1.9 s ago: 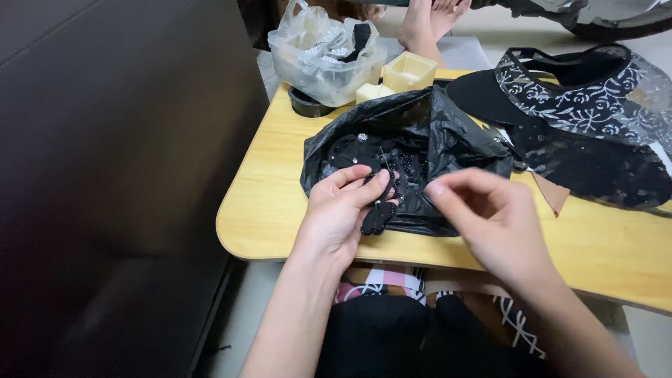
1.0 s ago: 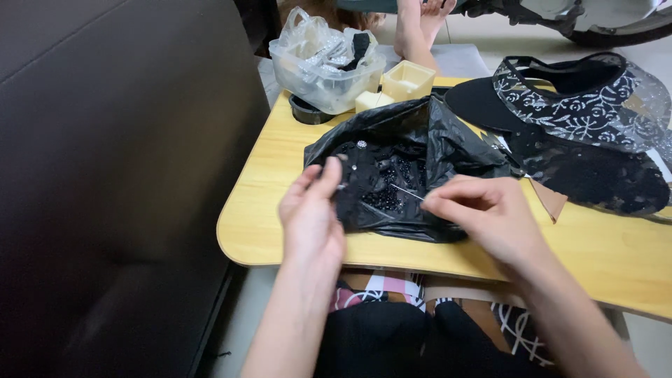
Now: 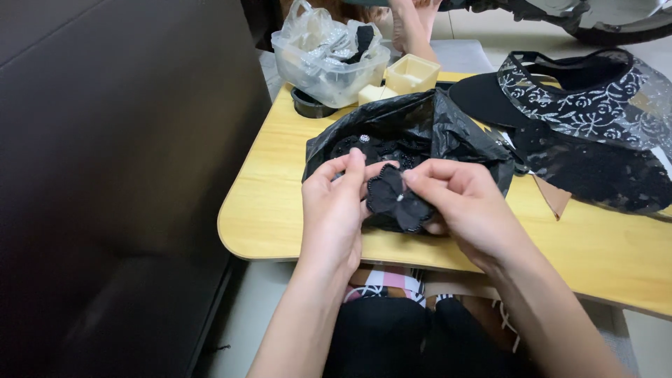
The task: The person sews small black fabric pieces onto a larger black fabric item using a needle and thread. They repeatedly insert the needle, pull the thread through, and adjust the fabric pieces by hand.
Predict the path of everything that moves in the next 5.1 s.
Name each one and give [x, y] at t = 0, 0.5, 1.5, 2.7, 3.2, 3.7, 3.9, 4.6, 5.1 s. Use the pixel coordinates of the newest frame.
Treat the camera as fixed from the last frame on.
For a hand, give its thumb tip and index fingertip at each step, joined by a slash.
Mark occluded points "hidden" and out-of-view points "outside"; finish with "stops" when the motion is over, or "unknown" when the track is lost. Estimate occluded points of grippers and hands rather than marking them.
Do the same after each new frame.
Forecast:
black beaded fabric bow: [399, 197] [406, 216] [391, 211] [379, 221] [409, 232] [405, 233] [389, 225] [438, 184] [378, 194]
left hand: [358, 149]/[366, 156] [388, 163]/[399, 177] [381, 178]/[378, 179] [377, 186]/[378, 187] [406, 196]/[409, 202] [405, 192]/[408, 198] [394, 192]/[393, 186] [435, 223]/[429, 191] [383, 184]/[385, 193]
right hand: [408, 177]/[402, 189] [415, 187]/[409, 199] [428, 171]/[424, 201] [462, 178]/[464, 196] [528, 146]/[502, 159] [435, 203]/[429, 198] [411, 274]/[402, 208] [456, 181]/[460, 179] [468, 150]/[456, 148]

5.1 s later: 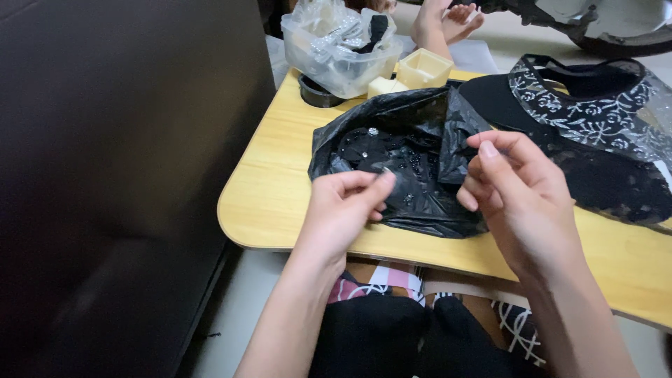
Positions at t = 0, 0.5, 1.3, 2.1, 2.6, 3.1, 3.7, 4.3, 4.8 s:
black beaded fabric bow: [386, 187] [373, 170] [376, 164] [375, 171] [374, 171] [374, 170] [376, 169] [380, 171] [389, 179]
left hand: [393, 177]/[394, 186] [381, 168]/[381, 169] [382, 163]/[378, 165] [385, 167]/[378, 175] [384, 167]/[372, 174] [384, 167]/[372, 171] [385, 166]/[373, 171] [390, 168]/[378, 171] [400, 178]/[389, 183]
right hand: [484, 147]/[472, 144] [434, 165]/[429, 169] [432, 182]/[427, 188] [431, 183]/[427, 189] [433, 185]/[427, 189] [433, 184]/[428, 189] [434, 184]/[429, 189] [427, 185]/[424, 184] [414, 168]/[416, 166]

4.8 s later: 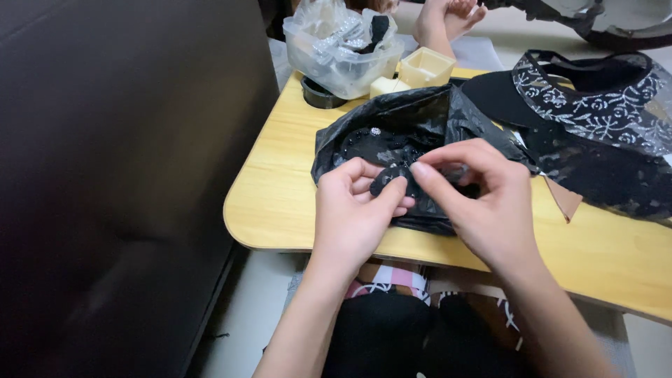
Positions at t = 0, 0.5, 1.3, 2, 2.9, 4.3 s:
black beaded fabric bow: [394, 178] [398, 186] [363, 158] [370, 157] [371, 158] [398, 186]
sewing needle with thread: [408, 168] [415, 163] [401, 168] [405, 169] [418, 164] [525, 117]
left hand: [404, 178]/[393, 182] [414, 194]/[394, 187] [384, 164]/[354, 160] [394, 167]/[361, 163] [397, 168]/[364, 163] [418, 200]/[388, 182]
right hand: [418, 168]/[420, 165] [421, 157]/[421, 157] [403, 185]/[403, 178] [406, 183]/[409, 176] [423, 170]/[413, 161] [514, 124]/[510, 125]

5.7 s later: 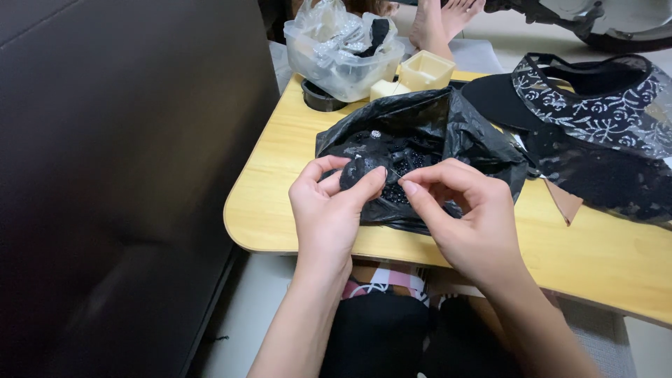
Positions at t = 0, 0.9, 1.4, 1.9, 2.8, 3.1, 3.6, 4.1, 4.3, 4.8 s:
black beaded fabric bow: [362, 168] [381, 174] [396, 180] [364, 167] [378, 168] [377, 170] [375, 176] [374, 198] [397, 213] [386, 178]
sewing needle with thread: [397, 175] [400, 168] [410, 175] [454, 147] [415, 173] [452, 154] [521, 119] [496, 129] [483, 141] [452, 167]
black-handled metal thread snips: [524, 153] [524, 153] [524, 153] [524, 153] [524, 153] [524, 153] hidden hidden hidden [510, 143]
left hand: [383, 171]/[352, 166] [405, 184]/[370, 171] [415, 197]/[382, 178] [387, 178]/[355, 172] [400, 183]/[369, 170] [399, 187]/[367, 174] [397, 190]/[357, 173] [389, 201]/[408, 182] [433, 210]/[422, 218] [418, 165]/[413, 177]
right hand: [407, 186]/[401, 185] [411, 188]/[413, 173] [415, 178]/[411, 181] [454, 153]/[448, 158] [419, 180]/[409, 171] [464, 148]/[456, 149] [521, 120]/[519, 124] [503, 130]/[503, 134] [492, 121]/[491, 121] [507, 142]/[517, 141]

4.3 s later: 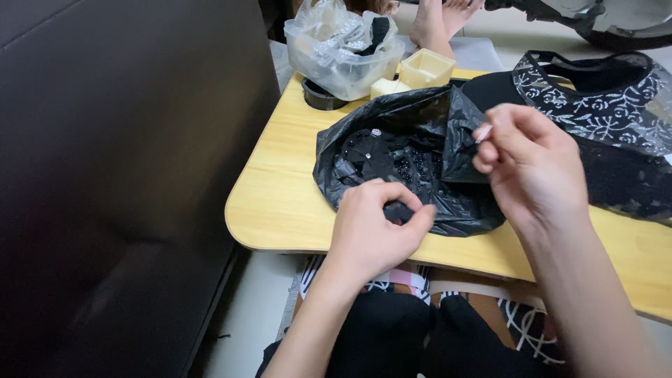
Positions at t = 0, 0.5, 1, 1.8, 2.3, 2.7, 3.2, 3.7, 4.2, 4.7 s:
black beaded fabric bow: [397, 211] [386, 176] [383, 174] [386, 179] [391, 184] [390, 188] [391, 187] [400, 187] [403, 186] [404, 174]
sewing needle with thread: [483, 138] [452, 165] [422, 191] hidden hidden hidden hidden hidden hidden hidden
black-handled metal thread snips: hidden [510, 141] [512, 135] [427, 178] [437, 186] [432, 185] [431, 180] [530, 173] [544, 196] [544, 196]
left hand: [433, 207]/[423, 216] [418, 163]/[413, 175] [411, 157]/[411, 171] [405, 157]/[412, 171] [417, 165]/[424, 179] [418, 168]/[423, 180] [417, 169]/[422, 183] [399, 154]/[401, 174] stops
right hand: [492, 118]/[491, 119] [508, 140]/[517, 138] [525, 138]/[521, 140] [430, 165]/[436, 202] [433, 171]/[439, 211] [427, 172]/[438, 207] [429, 163]/[437, 202] [519, 175]/[526, 174] [396, 213]/[410, 163] [411, 177]/[413, 171]

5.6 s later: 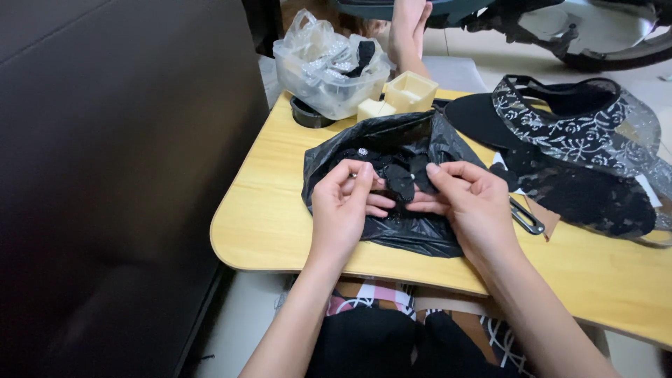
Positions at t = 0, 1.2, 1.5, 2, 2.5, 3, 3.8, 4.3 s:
black beaded fabric bow: [411, 177] [411, 181] [410, 181] [413, 191] [414, 194] [413, 197] stops
left hand: [367, 166]/[377, 178] [381, 173]/[388, 181] [381, 173]/[388, 181] [386, 178]/[392, 184] stops
right hand: [429, 167]/[429, 175] [463, 157]/[424, 176] [455, 159]/[422, 178] [436, 167]/[417, 191] [434, 169]/[416, 189] [423, 175]/[411, 185] [428, 170]/[410, 187] [428, 170]/[411, 186]

